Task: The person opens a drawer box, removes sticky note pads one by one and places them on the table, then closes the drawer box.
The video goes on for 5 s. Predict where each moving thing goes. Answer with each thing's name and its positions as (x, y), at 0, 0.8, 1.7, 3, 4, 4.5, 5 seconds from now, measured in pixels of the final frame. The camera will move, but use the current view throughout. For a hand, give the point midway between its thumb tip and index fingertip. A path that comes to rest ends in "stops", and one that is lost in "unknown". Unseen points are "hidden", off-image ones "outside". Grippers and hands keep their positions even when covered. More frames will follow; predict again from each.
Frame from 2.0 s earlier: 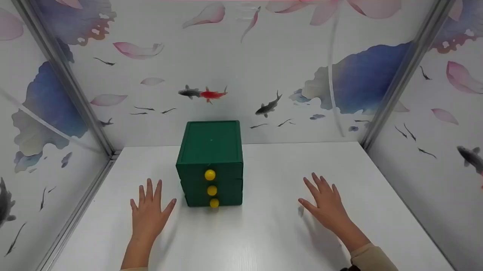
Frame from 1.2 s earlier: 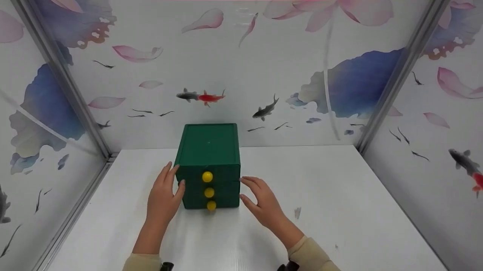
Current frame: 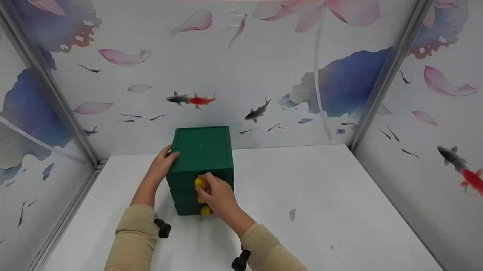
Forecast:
green drawer with yellow knob: (200, 179) (199, 182) (200, 194) (211, 203) (213, 210) stops
left hand: (179, 148) (181, 159) (182, 160) (187, 158) stops
right hand: (201, 184) (202, 188) (203, 203) (216, 216) (219, 228) (225, 211) (226, 196)

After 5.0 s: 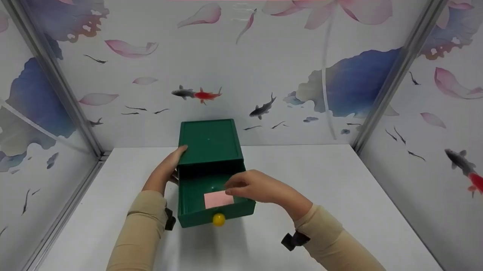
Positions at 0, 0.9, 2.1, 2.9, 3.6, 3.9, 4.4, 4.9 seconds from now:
pink sticky note pad: (219, 199) (218, 200) (217, 198) (229, 180) (263, 170) (272, 173) (274, 182) (272, 190)
right hand: (229, 192) (222, 192) (230, 203) (239, 176) (273, 166) (281, 169) (282, 180) (280, 188)

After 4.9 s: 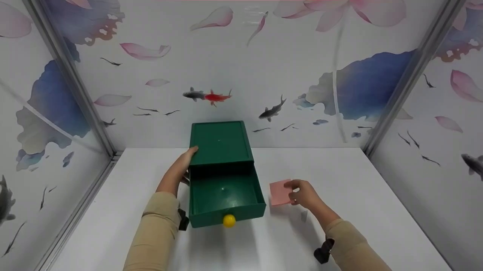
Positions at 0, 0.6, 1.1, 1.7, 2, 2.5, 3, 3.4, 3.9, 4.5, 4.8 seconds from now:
green drawer with yellow knob: (226, 206) (226, 206) (226, 206) (226, 206) (226, 206) (226, 206) (226, 206) (226, 206) (226, 205) (222, 201) (221, 198)
right hand: (290, 191) (290, 194) (291, 193) (294, 190) (290, 191) (279, 199) (271, 210) (263, 215) (264, 213) (258, 211) (257, 208)

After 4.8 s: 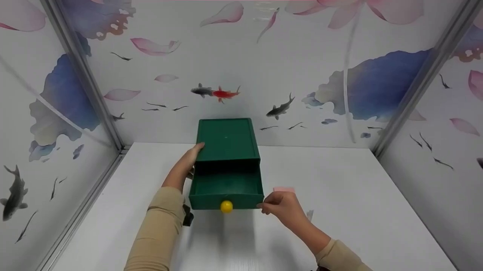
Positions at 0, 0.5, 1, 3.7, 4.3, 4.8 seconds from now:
green drawer with yellow knob: (226, 195) (226, 188) (227, 183) (228, 168) stops
right hand: (263, 206) (262, 197) (261, 190) (258, 173) (253, 177) (239, 188)

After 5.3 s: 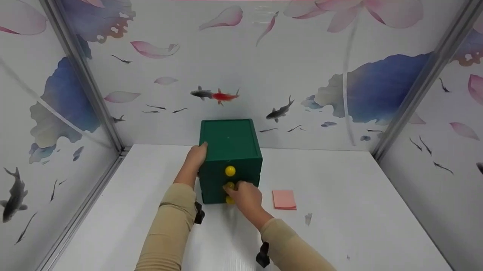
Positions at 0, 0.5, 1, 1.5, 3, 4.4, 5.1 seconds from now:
green drawer with yellow knob: (229, 184) (229, 183) (229, 183) (229, 185) (230, 193) (231, 205) (231, 213)
right hand: (233, 192) (234, 195) (235, 193) (236, 193) (240, 205) (241, 220) (243, 228)

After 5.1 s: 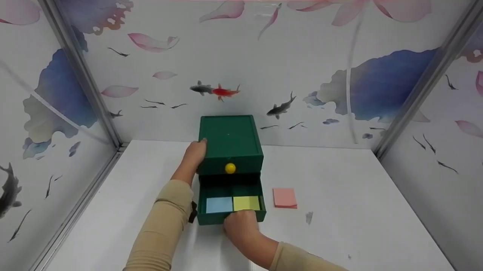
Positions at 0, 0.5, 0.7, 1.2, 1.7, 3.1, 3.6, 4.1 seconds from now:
green drawer with yellow knob: (231, 211) (231, 217) (231, 219) stops
right hand: (243, 226) (247, 230) (247, 232) (246, 239) (240, 244) (241, 241) (243, 215) (247, 216)

